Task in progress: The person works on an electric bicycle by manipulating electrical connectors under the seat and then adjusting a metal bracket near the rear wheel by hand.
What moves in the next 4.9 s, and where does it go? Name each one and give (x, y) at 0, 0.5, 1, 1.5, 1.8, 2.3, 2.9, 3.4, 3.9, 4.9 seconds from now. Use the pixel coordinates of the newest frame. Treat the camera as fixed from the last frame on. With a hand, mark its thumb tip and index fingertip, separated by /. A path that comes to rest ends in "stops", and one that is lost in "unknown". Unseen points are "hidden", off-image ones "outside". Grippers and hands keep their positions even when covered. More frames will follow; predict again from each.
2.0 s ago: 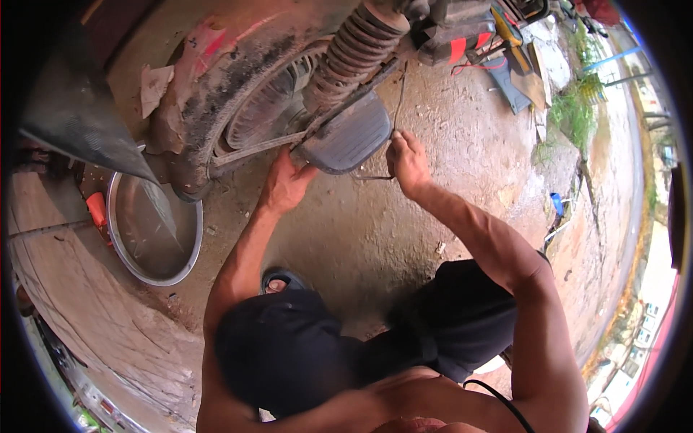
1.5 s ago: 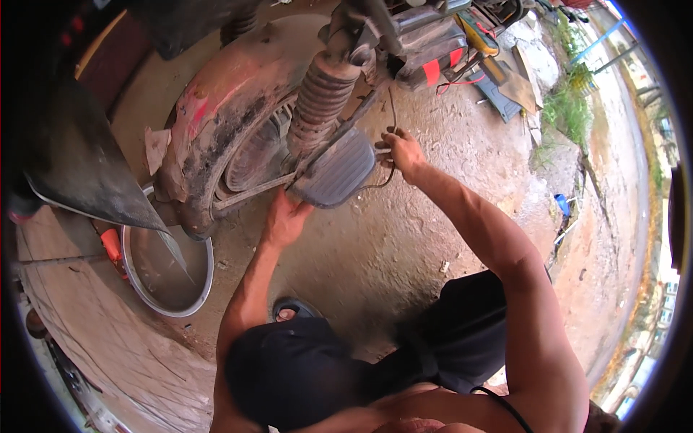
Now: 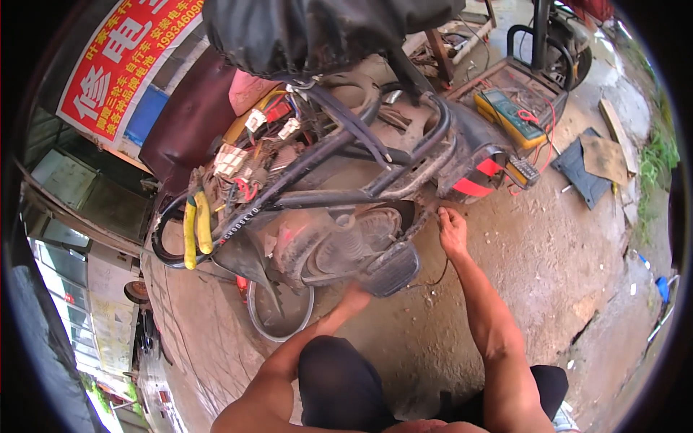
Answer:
thin black cable: (446, 258) (442, 253) (439, 245) (437, 239) (441, 246) (450, 236) (447, 237) (448, 237) (450, 237) (443, 234)
left hand: (370, 288)/(371, 279) (377, 288)/(379, 271) (370, 290)/(376, 273) (370, 290)/(375, 274) (371, 288)/(374, 274) (383, 288)/(385, 272) (277, 327)/(278, 311) (202, 207)/(206, 203) (272, 144)/(276, 135) (279, 140)/(275, 132)
right hand: (442, 210)/(439, 214) (443, 205)/(441, 203) (440, 201)/(437, 195) (441, 195)/(436, 190) (442, 208)/(440, 208) (449, 201)/(449, 201) (451, 205)/(451, 203) (451, 203)/(450, 202) (452, 204)/(451, 202) (447, 201)/(447, 198)

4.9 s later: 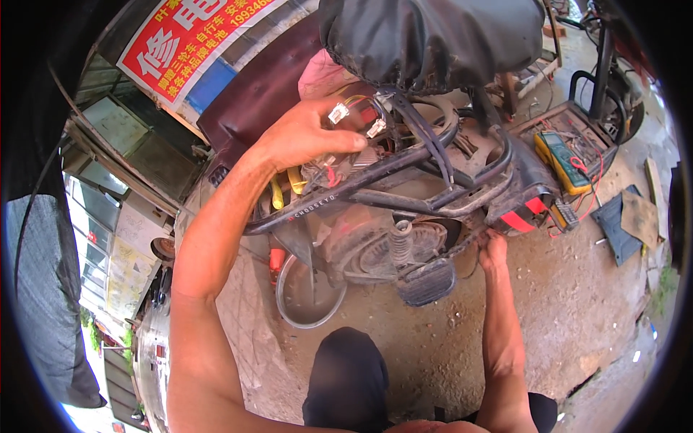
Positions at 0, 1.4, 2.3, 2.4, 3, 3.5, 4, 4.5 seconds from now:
thin black cable: (476, 260) (480, 261) (489, 264) (492, 267) hidden hidden hidden hidden
wire bundle with white plastic connectors: (328, 165) (328, 165) (328, 165) (328, 165) (328, 165) (328, 165) (332, 147) (335, 120)
left hand: (357, 139)/(353, 130) (352, 134)/(347, 129) (323, 136)/(334, 133) (317, 143)/(334, 137) (303, 170)/(325, 125) (301, 174)/(320, 128) (303, 170)/(324, 138) (308, 147)/(331, 132)
right hand: (487, 228)/(488, 226) (488, 230)/(489, 225) (503, 253)/(499, 250) (505, 260)/(501, 265) (405, 196)/(412, 195) (332, 155)/(357, 149) (334, 156)/(354, 147) (343, 125)/(358, 126)

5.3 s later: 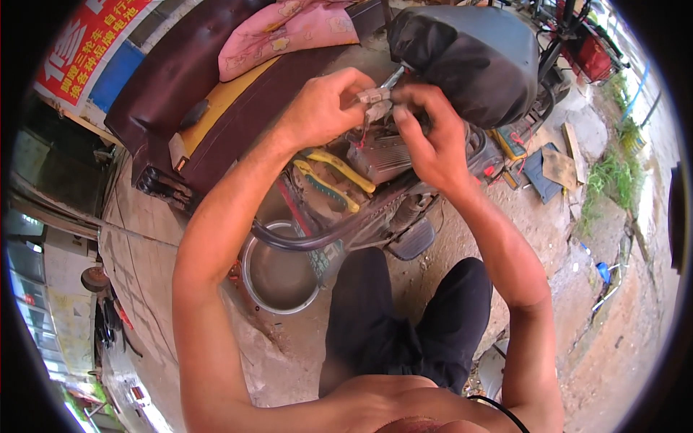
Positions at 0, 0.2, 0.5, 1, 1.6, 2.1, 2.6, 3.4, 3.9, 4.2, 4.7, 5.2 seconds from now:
wire bundle with white plastic connectors: (375, 104) (369, 100) (357, 104) (366, 111) (364, 125) (369, 118) (369, 118) (380, 117) (396, 92) (399, 86) stops
ribbed silver controller box: (383, 158) (383, 158) (383, 158) (383, 158) (383, 158) (383, 158) (383, 158) (383, 158) (383, 158) (383, 158) (387, 155) (349, 116)
left hand: (363, 106)/(370, 92) (358, 102)/(365, 90) (349, 90)/(353, 81) (369, 105)/(371, 90) (374, 107)/(367, 104) (363, 80)/(356, 91) (359, 77)/(347, 87) (360, 81)/(344, 90) (365, 83)/(360, 64) (376, 105)/(357, 54) (377, 153)/(362, 129) (335, 90)/(331, 85)
right hand: (398, 113)/(402, 99) (379, 100)/(396, 81) (372, 128)/(380, 117) (385, 121)/(391, 111) (399, 145)/(400, 135) (410, 147)/(412, 128) (438, 158)/(433, 143) (386, 122)/(393, 97) (403, 93)/(405, 84) (416, 87)/(420, 95) (417, 87)/(420, 94) (417, 93)/(426, 108)

